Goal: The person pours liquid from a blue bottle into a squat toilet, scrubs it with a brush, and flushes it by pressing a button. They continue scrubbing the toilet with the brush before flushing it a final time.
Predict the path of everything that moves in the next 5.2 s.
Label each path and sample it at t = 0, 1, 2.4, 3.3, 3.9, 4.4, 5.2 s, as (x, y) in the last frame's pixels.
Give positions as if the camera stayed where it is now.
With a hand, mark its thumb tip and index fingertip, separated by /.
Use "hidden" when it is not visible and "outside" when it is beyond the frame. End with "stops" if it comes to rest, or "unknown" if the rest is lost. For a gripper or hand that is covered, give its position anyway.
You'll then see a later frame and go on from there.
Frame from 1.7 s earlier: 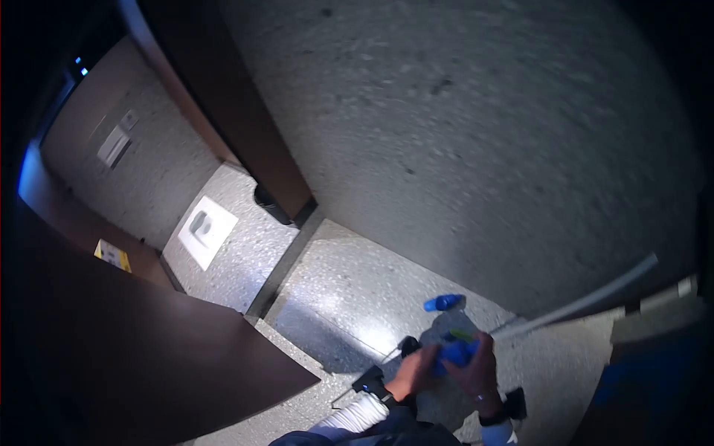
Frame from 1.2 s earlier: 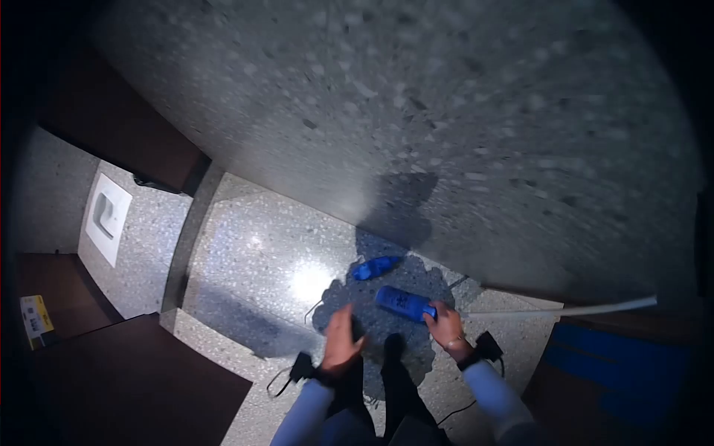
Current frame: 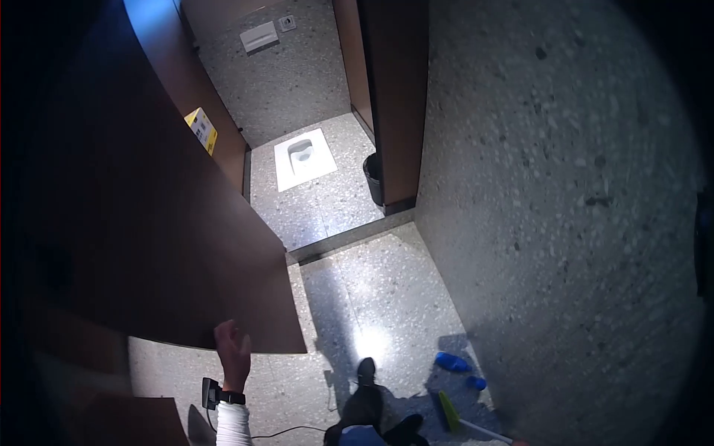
green long-handled scrub brush: (455, 419) hidden (296, 104) (284, 101) (277, 93) (272, 119) (254, 124)

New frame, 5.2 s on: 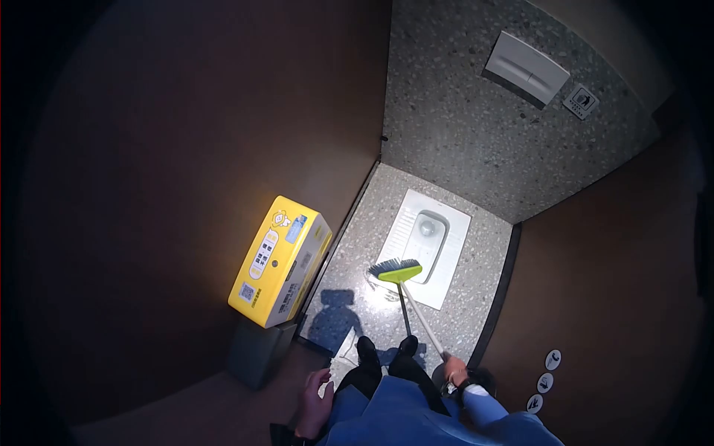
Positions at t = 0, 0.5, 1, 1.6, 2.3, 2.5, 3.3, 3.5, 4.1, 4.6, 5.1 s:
green long-handled scrub brush: (400, 281) (409, 271) (455, 285) (420, 276) (463, 256) (462, 248) (445, 192) (440, 199) (447, 240) (444, 237) (421, 221)
left hand: (331, 384)/(329, 372) (337, 383)/(336, 372) (342, 384)/(341, 372) (345, 388)/(345, 374) (342, 384)/(341, 369) (342, 378)/(338, 364) (451, 328)/(446, 314) (460, 319)/(453, 304) (415, 355)/(408, 339) (404, 369)/(397, 355) (426, 345)/(419, 330)
right hand: (446, 357)/(443, 352) (461, 356)/(458, 345) (498, 382)/(496, 367) (455, 362)/(456, 354) (487, 325)/(485, 324) (496, 316)/(495, 313) (517, 257)/(508, 249) (500, 245)/(495, 244) (521, 312)/(515, 303) (516, 284)/(508, 279) (496, 271)/(486, 265)

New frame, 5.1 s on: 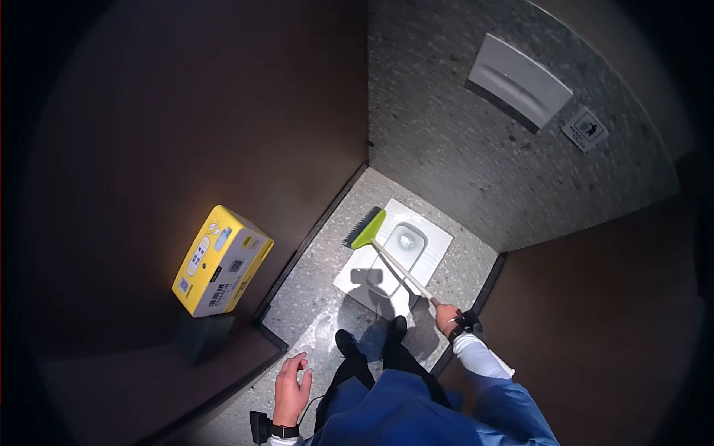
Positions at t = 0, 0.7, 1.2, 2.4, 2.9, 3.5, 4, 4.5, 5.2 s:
green long-handled scrub brush: (371, 240) (449, 301) (422, 244) (373, 289) (397, 254) (398, 288) (373, 305) (383, 301) (398, 281)
left hand: (310, 372)/(305, 357) (340, 355)/(338, 337) (332, 363)/(328, 347) (250, 377)/(246, 363) (324, 382)/(320, 367) (298, 395)/(292, 382) (291, 396)/(285, 384) (294, 400)/(288, 387) (321, 403)/(314, 392)
right hand: (443, 308)/(435, 298) (506, 370)/(503, 365) (486, 319)/(479, 309) (455, 348)/(454, 345) (473, 302)/(473, 304) (482, 323)/(484, 324) (455, 368)/(453, 364) (459, 321)/(461, 324) (461, 297)/(463, 299)

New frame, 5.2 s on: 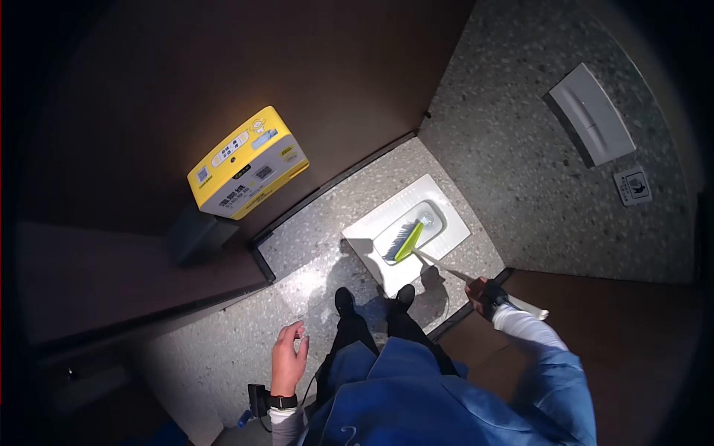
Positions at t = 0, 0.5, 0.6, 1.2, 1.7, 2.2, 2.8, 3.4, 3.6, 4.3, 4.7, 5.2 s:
green long-handled scrub brush: (414, 249) (411, 250) (402, 241) (414, 249) (424, 244) (429, 225) (415, 227) (424, 247) (432, 225) (443, 225) (426, 235) (431, 231)
left hand: (304, 342)/(300, 327) (293, 342)/(288, 327) (293, 342)/(289, 327) (304, 332)/(302, 316) (311, 340)/(307, 325) (311, 348)/(306, 334) (325, 329)/(322, 314) unknown
right hand: (468, 287)/(469, 290) (473, 304)/(472, 305) (461, 303)/(461, 303) (468, 302)/(475, 306) (489, 258)/(486, 256) (484, 228)/(485, 229) (469, 298)/(470, 299) (485, 292)/(483, 295) (479, 273)/(480, 276) (511, 261)/(513, 263) (501, 278)/(499, 275) (515, 278)/(513, 276)

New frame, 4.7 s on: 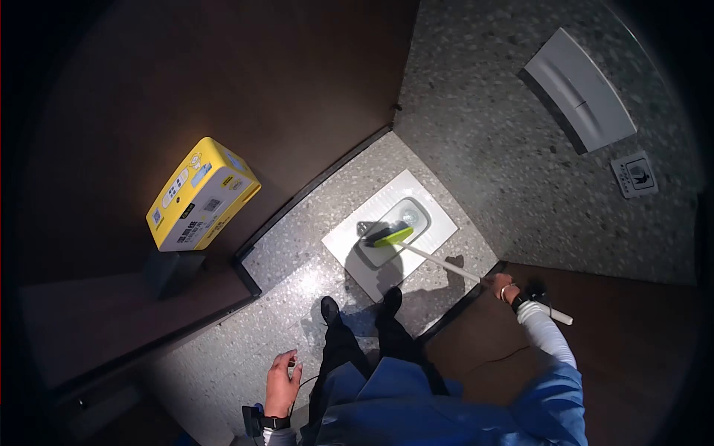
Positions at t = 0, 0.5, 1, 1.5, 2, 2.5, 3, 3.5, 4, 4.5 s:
green long-handled scrub brush: (399, 242) (404, 237) (405, 233) (412, 222) (406, 225) (413, 229) (403, 221) (413, 228) (402, 227) (410, 229)
left hand: (299, 368)/(295, 353) (305, 370)/(302, 355) (314, 379)/(309, 366) (312, 374)/(307, 361) (317, 377)/(311, 365) (318, 374)/(313, 362) (324, 375)/(320, 363) (321, 371)/(317, 357) stops
right hand: (485, 284)/(483, 280) (501, 283)/(499, 280) (497, 265)/(493, 263) (511, 238)/(508, 232) (495, 248)/(495, 248) (508, 248)/(509, 247) (497, 243)/(498, 242) (503, 244)/(505, 246) (490, 261)/(490, 259) (501, 245)/(502, 246)

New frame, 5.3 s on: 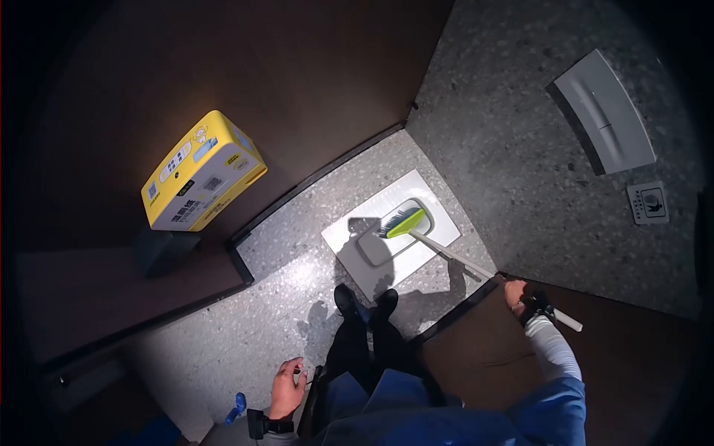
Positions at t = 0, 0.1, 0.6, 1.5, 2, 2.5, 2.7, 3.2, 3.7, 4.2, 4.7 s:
green long-handled scrub brush: (411, 230) (408, 231) (414, 237) (416, 238) (415, 232) (437, 234) (444, 234) (429, 215) (417, 199) (401, 253) (455, 259)
right hand: (506, 285)/(504, 281) (513, 280)/(508, 274) (499, 288)/(498, 286) (495, 290)/(495, 289) (498, 287)/(499, 290) (466, 353)/(461, 358) (422, 343)/(416, 345) (413, 328)/(415, 324) (416, 311)/(421, 307) (476, 352)/(480, 354) (561, 317)/(560, 317)

